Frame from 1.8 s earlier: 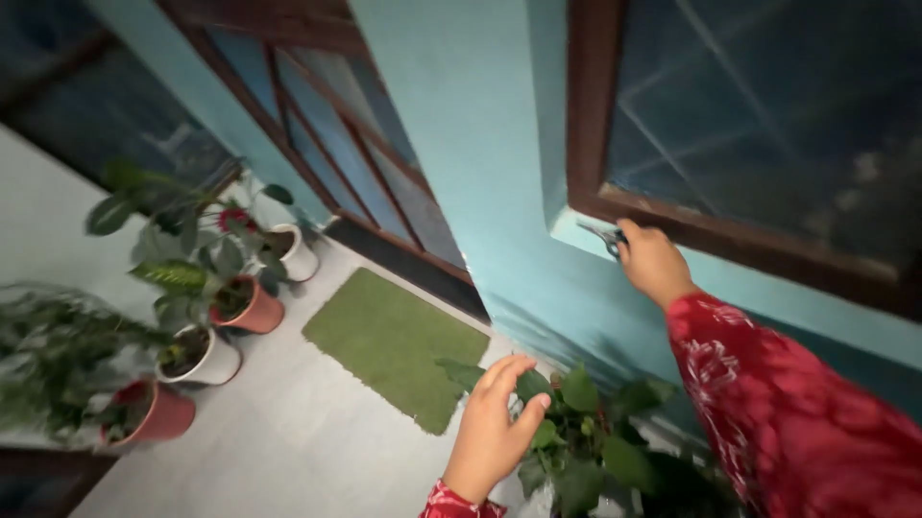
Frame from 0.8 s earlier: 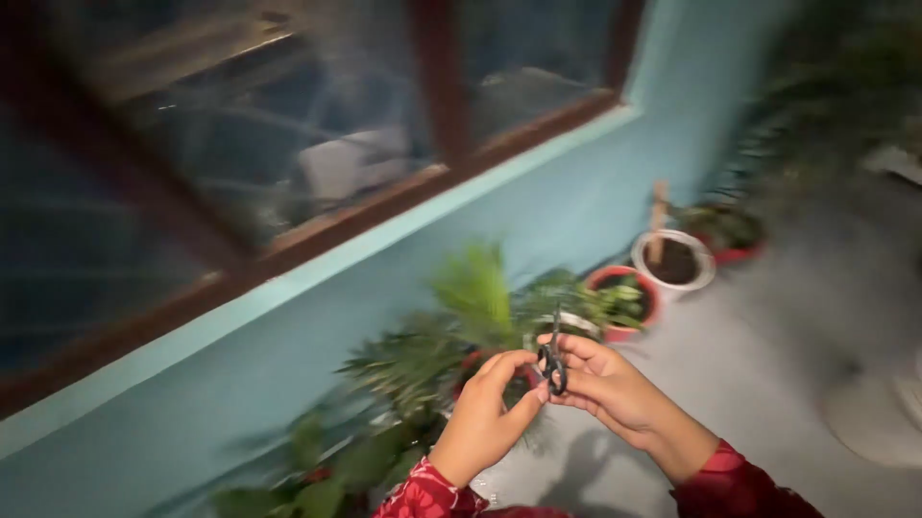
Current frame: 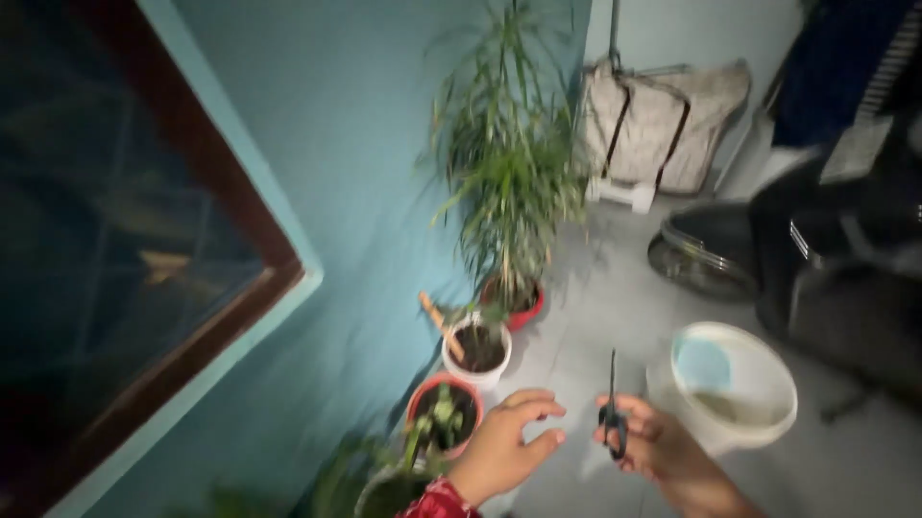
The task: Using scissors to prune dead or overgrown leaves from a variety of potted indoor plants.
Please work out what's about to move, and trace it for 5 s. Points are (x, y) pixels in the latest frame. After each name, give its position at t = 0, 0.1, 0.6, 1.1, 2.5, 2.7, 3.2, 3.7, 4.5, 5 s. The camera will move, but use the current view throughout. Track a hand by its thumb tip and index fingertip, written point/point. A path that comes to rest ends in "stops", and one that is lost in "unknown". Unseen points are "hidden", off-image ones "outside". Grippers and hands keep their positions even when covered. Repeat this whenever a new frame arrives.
small black-handled scissors: (611, 411) (608, 369) (607, 183) (574, 118) (557, 77) (555, 84) (555, 93) (549, 107) (539, 136) (538, 142)
left hand: (559, 441)/(559, 416) (563, 395)/(561, 372) (561, 249)/(555, 239) (491, 128)/(488, 120) (513, 82)/(482, 60) (490, 116)/(473, 108) (465, 106)/(460, 110) (483, 137)/(482, 142) (508, 137)/(504, 134) (511, 157)/(502, 141)
right hand: (608, 429)/(596, 400) (601, 392)/(599, 371) (622, 209)/(596, 206) (586, 139)/(566, 140) (564, 91)/(541, 103) (567, 94)/(539, 110) (565, 105)/(542, 122) (554, 118)/(536, 132) (546, 143)/(531, 157) (544, 149)/(530, 163)

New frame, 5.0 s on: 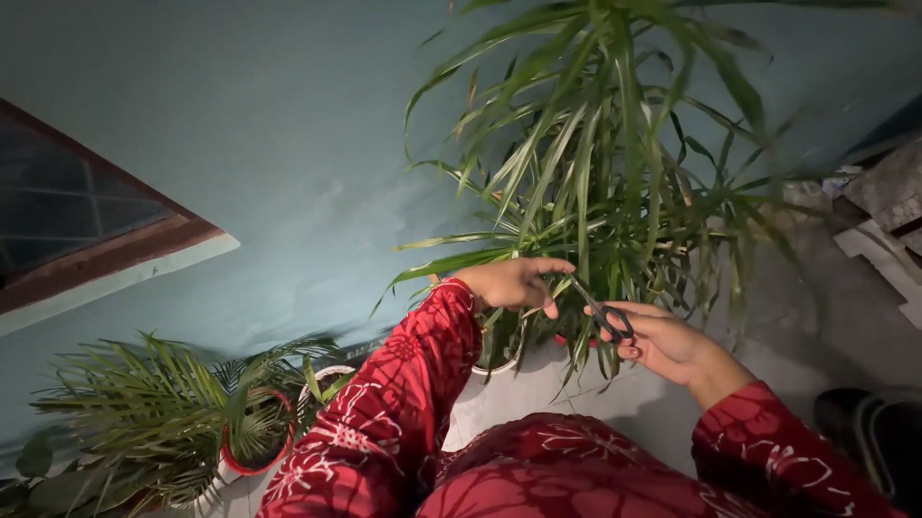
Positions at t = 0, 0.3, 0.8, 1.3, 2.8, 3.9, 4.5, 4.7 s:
small black-handled scissors: (599, 311) (596, 326) (642, 355) (677, 338) (570, 412) (592, 442) (541, 331) (544, 332)
left hand: (543, 304)/(571, 265) (537, 312)/(566, 277) (509, 319)/(512, 342) (487, 347)/(487, 338) (505, 410)/(516, 410) (526, 314)/(525, 305) (511, 308)/(517, 310) (509, 308)/(516, 309)
right hand: (616, 315)/(592, 311) (606, 332)/(587, 325) (663, 364)/(621, 348) (709, 347)/(655, 334) (581, 415)/(560, 400) (595, 450)/(594, 432) (545, 338)/(542, 328) (545, 333)/(541, 325)

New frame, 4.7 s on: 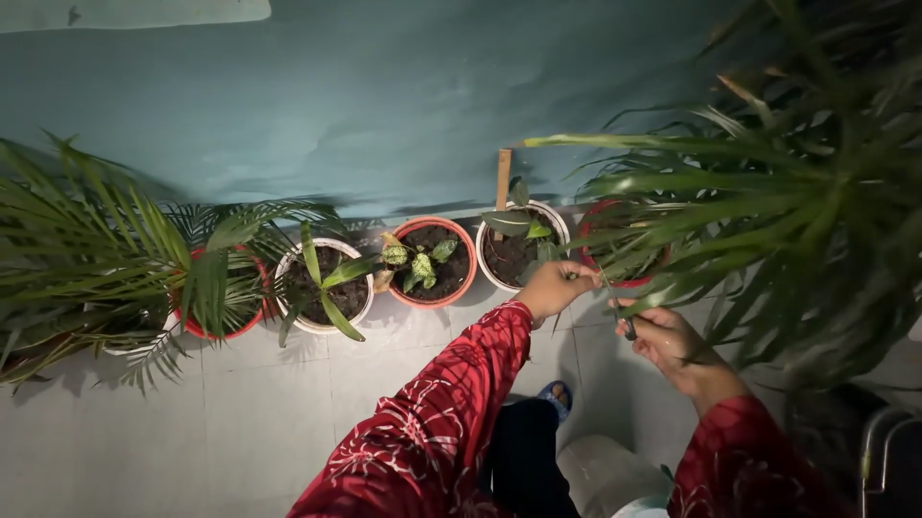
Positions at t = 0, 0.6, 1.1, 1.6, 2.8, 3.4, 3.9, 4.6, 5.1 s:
small black-handled scissors: (624, 317) (672, 304) (684, 247) (682, 277) (675, 417) (692, 426) (681, 435) (730, 477) (807, 464)
bunch of dry leaf clippings: (559, 307) hidden hidden hidden (571, 379) (613, 389) (614, 411) (605, 459) (659, 410)
left hand: (595, 282)/(598, 283) (606, 214)/(607, 215) (668, 187)/(672, 192) (617, 208)/(622, 217) (582, 334)/(588, 356) (644, 392)/(649, 397) (644, 415)/(649, 418) (626, 412)/(630, 432) (684, 423)/(677, 424)
right hand: (630, 320)/(616, 305) (682, 321)/(661, 292) (690, 243)/(675, 229) (689, 280)/(670, 266) (689, 438)/(668, 408) (703, 441)/(675, 408) (700, 449)/(669, 421) (748, 499)/(719, 462) (825, 484)/(788, 438)

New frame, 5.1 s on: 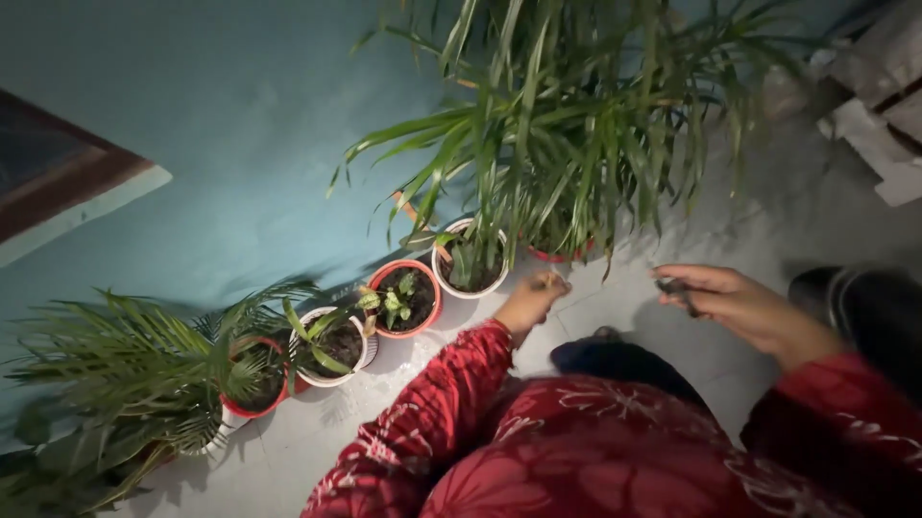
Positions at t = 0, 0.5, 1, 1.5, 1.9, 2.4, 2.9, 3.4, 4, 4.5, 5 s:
small black-handled scissors: (673, 289) (668, 244) (661, 262) (658, 266) (700, 274) (646, 271) (644, 273) (658, 262) (728, 164) (722, 173) (707, 176)
bunch of dry leaf clippings: (545, 285) (591, 281) (606, 303) (617, 306) (601, 306) (599, 309) (598, 307) (599, 306) (609, 246) (621, 176) (631, 191)
left hand: (565, 288)/(565, 293) (610, 274)/(611, 276) (603, 276)/(606, 274) (612, 276)/(617, 275) (600, 276)/(605, 282) (603, 281)/(610, 284) (607, 283)/(611, 287) (587, 282)/(598, 277) (565, 167)/(580, 200) (650, 159)/(660, 164) (669, 175)/(675, 172)
right hand: (684, 298)/(659, 275) (676, 244)/(652, 237) (674, 261)/(647, 261) (668, 267)/(645, 267) (715, 277)/(685, 282) (655, 269)/(647, 274) (656, 271)/(650, 277) (680, 259)/(649, 260) (763, 168)/(710, 162) (751, 172)/(700, 164) (731, 172)/(685, 169)

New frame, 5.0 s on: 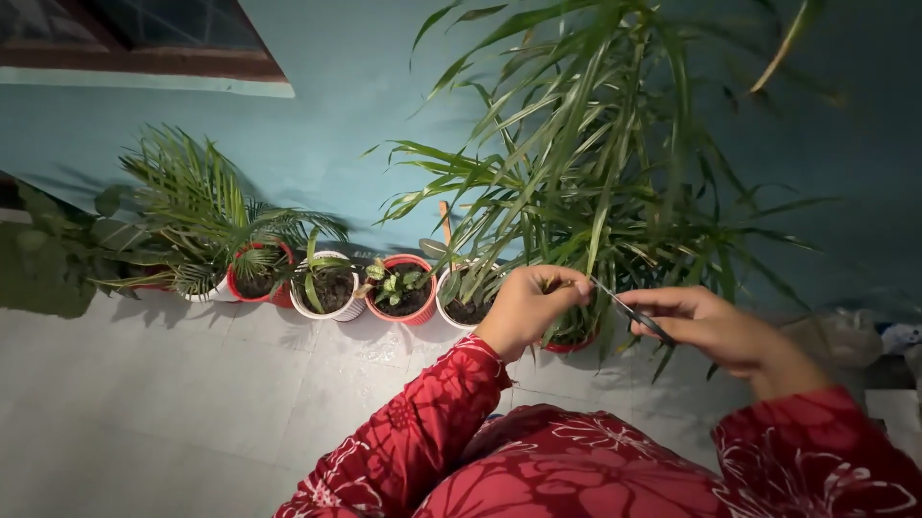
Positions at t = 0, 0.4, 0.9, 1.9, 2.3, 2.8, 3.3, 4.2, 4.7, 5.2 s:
small black-handled scissors: (632, 314) (639, 311) (661, 319) (601, 319) (595, 309) (602, 319) (718, 305) (678, 275) (657, 268) (690, 302)
bunch of dry leaf clippings: (547, 286) (550, 286) (577, 283) (544, 275) (557, 282) (531, 275) (547, 268) (585, 252) (581, 263) (559, 254)
left hand: (580, 290)/(589, 291) (564, 294)/(579, 285) (589, 282)/(569, 282) (561, 265)/(568, 273) (566, 277)/(571, 272) (552, 270)/(565, 270) (584, 211)/(574, 244) (614, 237)/(623, 260) (607, 249)/(617, 270) (587, 245)/(602, 258)
right hand: (649, 321)/(622, 299) (652, 317)/(627, 295) (677, 329)/(647, 309) (618, 322)/(593, 311) (611, 314)/(588, 301) (615, 327)/(591, 312) (742, 320)/(703, 292) (696, 284)/(655, 252) (673, 282)/(637, 260) (702, 310)/(673, 282)

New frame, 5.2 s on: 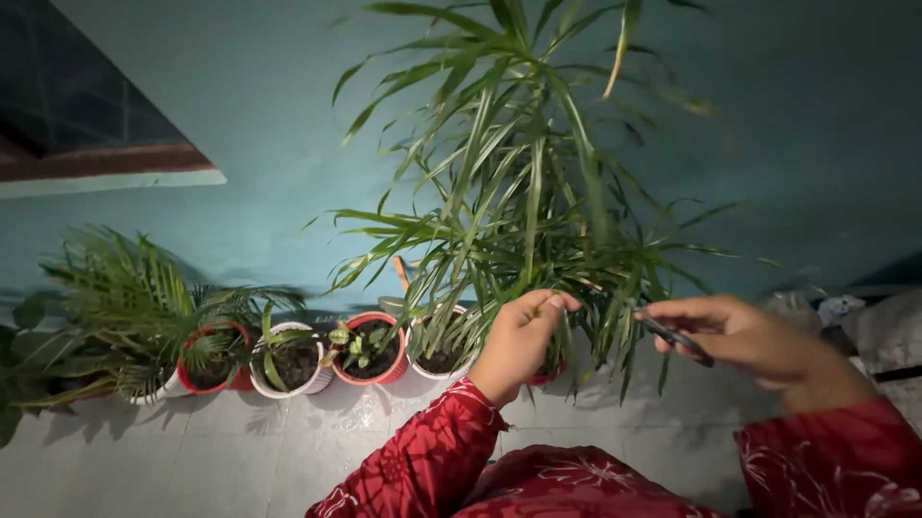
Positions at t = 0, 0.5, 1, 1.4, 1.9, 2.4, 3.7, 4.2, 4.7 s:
small black-handled scissors: (667, 334) (682, 337) (720, 293) (693, 295) (621, 319) (607, 328) (640, 333) (808, 246) (775, 257)
bunch of dry leaf clippings: (534, 312) (537, 299) (556, 285) (569, 276) (543, 312) (530, 317) hidden hidden (621, 236)
left hand: (560, 299)/(577, 310) (567, 288)/(576, 319) (628, 237)/(596, 253) (584, 272)/(571, 274) (556, 313)/(563, 300) (545, 316)/(555, 312) (536, 317)/(547, 338) (633, 246)/(625, 238) (638, 239)/(634, 218)
right hand: (679, 342)/(647, 314) (704, 357)/(668, 330) (754, 298)/(709, 282) (722, 288)/(668, 290) (641, 315)/(609, 311) (626, 322)/(598, 322) (662, 328)/(623, 322) (849, 242)/(772, 241) (811, 251)/(740, 255)

